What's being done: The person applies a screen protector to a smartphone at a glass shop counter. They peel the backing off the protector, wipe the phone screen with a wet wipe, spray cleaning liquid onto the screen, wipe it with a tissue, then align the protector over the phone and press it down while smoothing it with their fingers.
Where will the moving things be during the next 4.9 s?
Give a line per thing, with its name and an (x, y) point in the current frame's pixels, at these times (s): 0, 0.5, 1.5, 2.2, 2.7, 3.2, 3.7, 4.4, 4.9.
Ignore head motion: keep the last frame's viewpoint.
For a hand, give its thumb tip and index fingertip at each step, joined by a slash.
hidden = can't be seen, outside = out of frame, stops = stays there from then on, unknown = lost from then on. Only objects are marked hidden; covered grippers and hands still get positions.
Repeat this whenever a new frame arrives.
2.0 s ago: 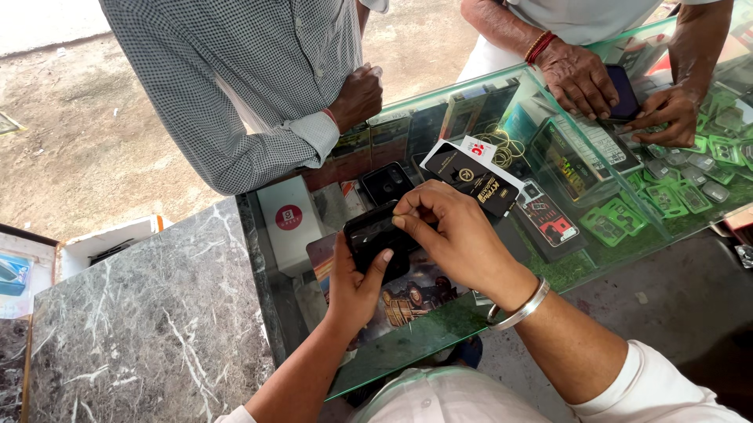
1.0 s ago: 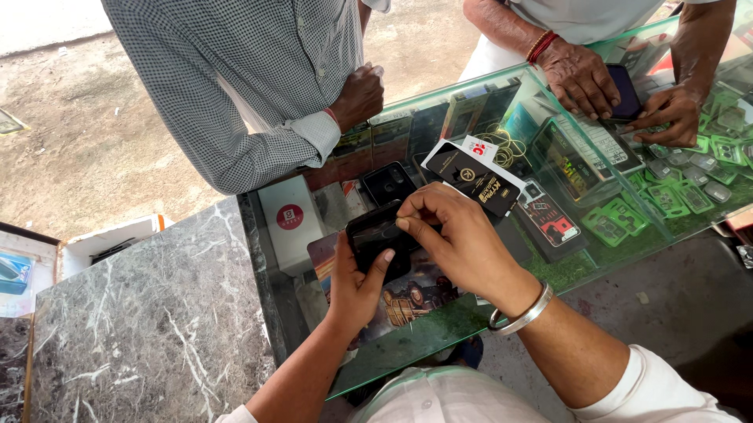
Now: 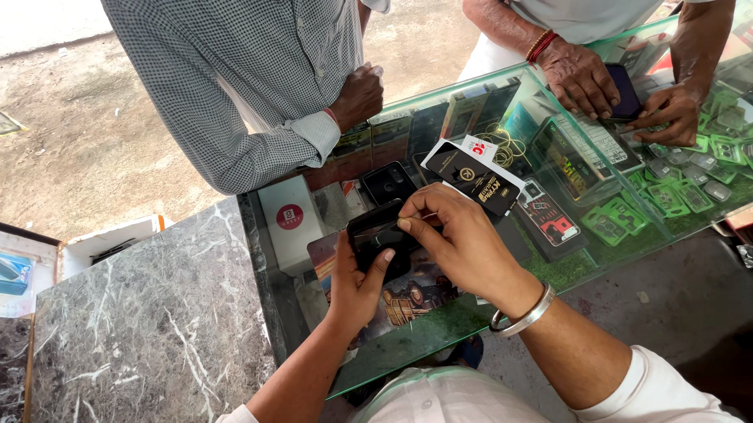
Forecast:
black smartphone with red edge: (385, 231) (375, 230) (363, 224) (386, 234) (361, 274) (351, 269) (352, 264) stops
cracked glass screen protector: (385, 229) (375, 227) (363, 223) (386, 233) (361, 273) (351, 268) (352, 263) (356, 264) (358, 262)
left hand: (387, 253)/(370, 229) (378, 252)/(361, 225) (371, 246)/(354, 220) (374, 253)/(378, 227) (330, 291)/(347, 242) (364, 306)/(325, 281) (366, 296)/(330, 279) (371, 292)/(331, 276) (367, 290)/(329, 276)
right hand: (403, 222)/(407, 219) (392, 222)/(397, 218) (383, 220)/(386, 212) (415, 249)/(420, 234) (392, 274)/(390, 242) (379, 328)/(380, 300) (384, 314)/(379, 296) (385, 312)/(385, 303) (388, 306)/(388, 300)

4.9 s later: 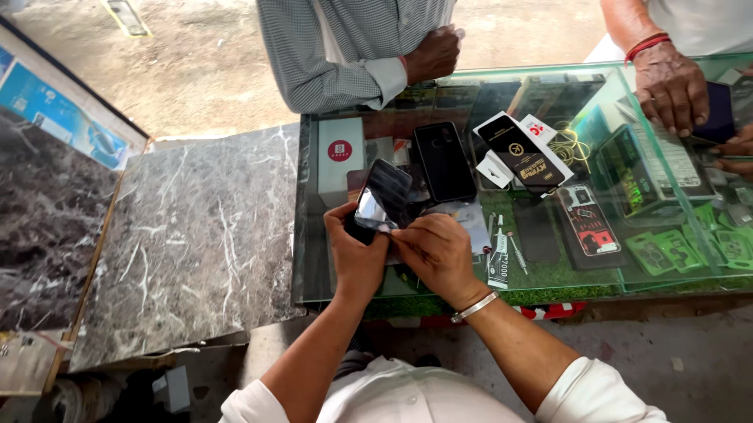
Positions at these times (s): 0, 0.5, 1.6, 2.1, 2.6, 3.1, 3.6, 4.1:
black smartphone with red edge: (381, 202) (381, 202) (386, 204) (386, 205) (387, 206) (397, 212) (391, 208) (376, 206)
left hand: (384, 226)/(356, 206) (386, 225)/(357, 204) (390, 228)/(363, 205) (391, 228)/(363, 205) (392, 225)/(363, 205) (381, 220)/(368, 212) (384, 234)/(378, 196) (366, 217)/(364, 190)
right hand: (397, 239)/(398, 231) (393, 243)/(397, 235) (398, 247)/(398, 237) (397, 247)/(399, 237) (398, 248)/(398, 237) (402, 244)/(406, 237) (382, 259)/(388, 243) (377, 245)/(374, 238)

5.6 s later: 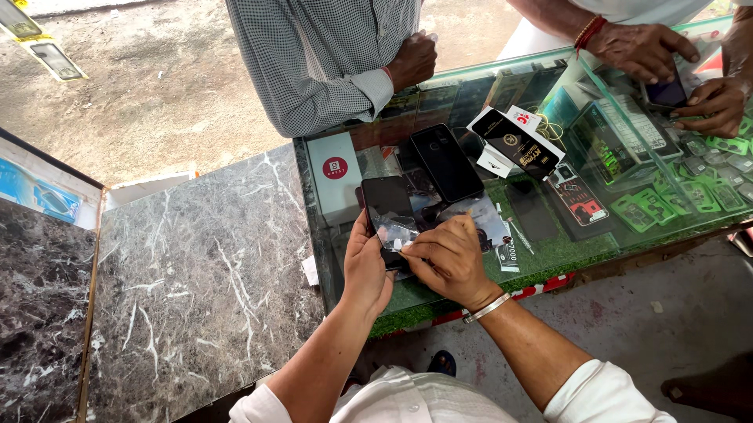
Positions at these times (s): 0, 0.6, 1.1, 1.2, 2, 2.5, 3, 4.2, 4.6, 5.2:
left hand: (381, 229)/(378, 203) (381, 230)/(378, 205) (383, 229)/(380, 203) (383, 229)/(381, 203) (385, 230)/(380, 203) (383, 230)/(378, 204) (401, 235)/(371, 198) (394, 227)/(361, 192) (387, 226)/(366, 192) (388, 227)/(366, 194)
right hand: (406, 255)/(408, 250) (408, 256)/(408, 248) (408, 252)/(410, 246) (409, 252)/(410, 246) (410, 253)/(411, 246) (410, 253)/(410, 245) (421, 244)/(417, 232) (406, 256)/(404, 244) stops

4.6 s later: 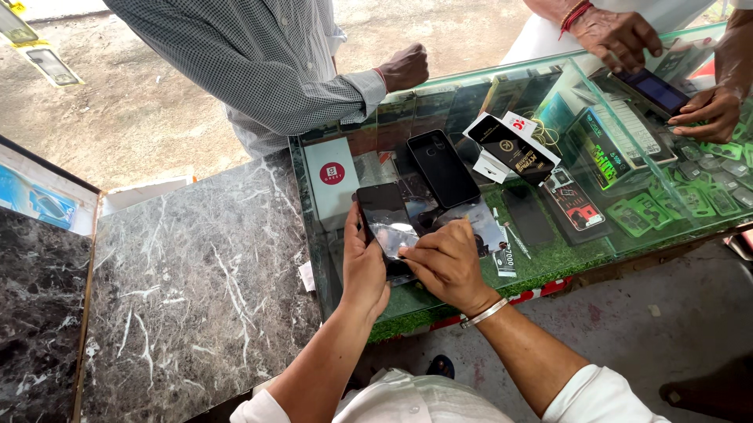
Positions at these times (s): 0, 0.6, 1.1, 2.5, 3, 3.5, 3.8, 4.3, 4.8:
right hand: (406, 260)/(404, 251) (406, 262)/(405, 253) (408, 262)/(408, 253) (410, 259)/(410, 252) (409, 259)/(410, 251) (410, 258)/(411, 251) (407, 260)/(409, 252) (416, 245)/(409, 236) (417, 249)/(409, 240)

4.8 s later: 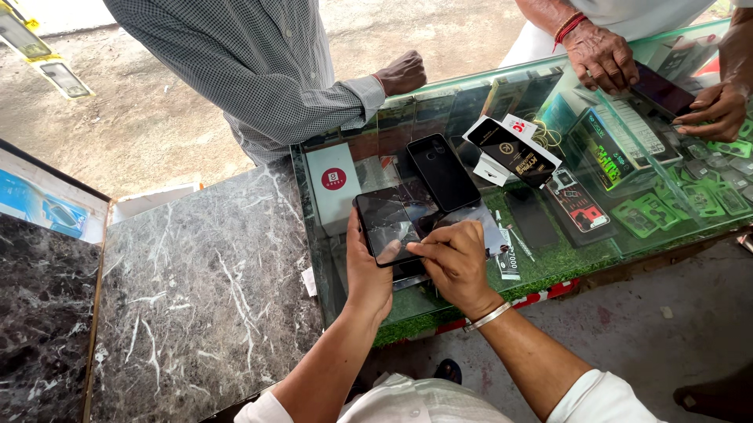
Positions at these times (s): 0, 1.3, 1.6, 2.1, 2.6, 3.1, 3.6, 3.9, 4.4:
right hand: (419, 254)/(411, 246) (425, 249)/(416, 243) (425, 249)/(419, 243) (425, 250)/(419, 245) (425, 246)/(426, 242) stops

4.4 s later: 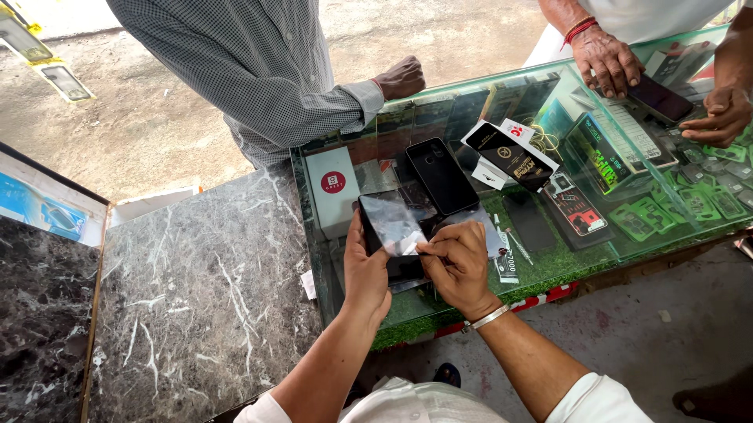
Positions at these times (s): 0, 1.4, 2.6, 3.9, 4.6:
black smartphone with red edge: (391, 235) (373, 257) (372, 259) (371, 265) (376, 272)
cracked glass screen protector: (393, 224) (456, 180) (443, 172) (286, 235) hidden
left hand: (393, 245)/(362, 210) (361, 259)/(342, 247) (346, 274)/(337, 259) (302, 314)/(299, 269) (340, 296)/(375, 228)
right hand: (424, 252)/(423, 249) (481, 206)/(489, 205) (477, 194)/(481, 194) (396, 283)/(394, 258) (481, 251)/(503, 234)

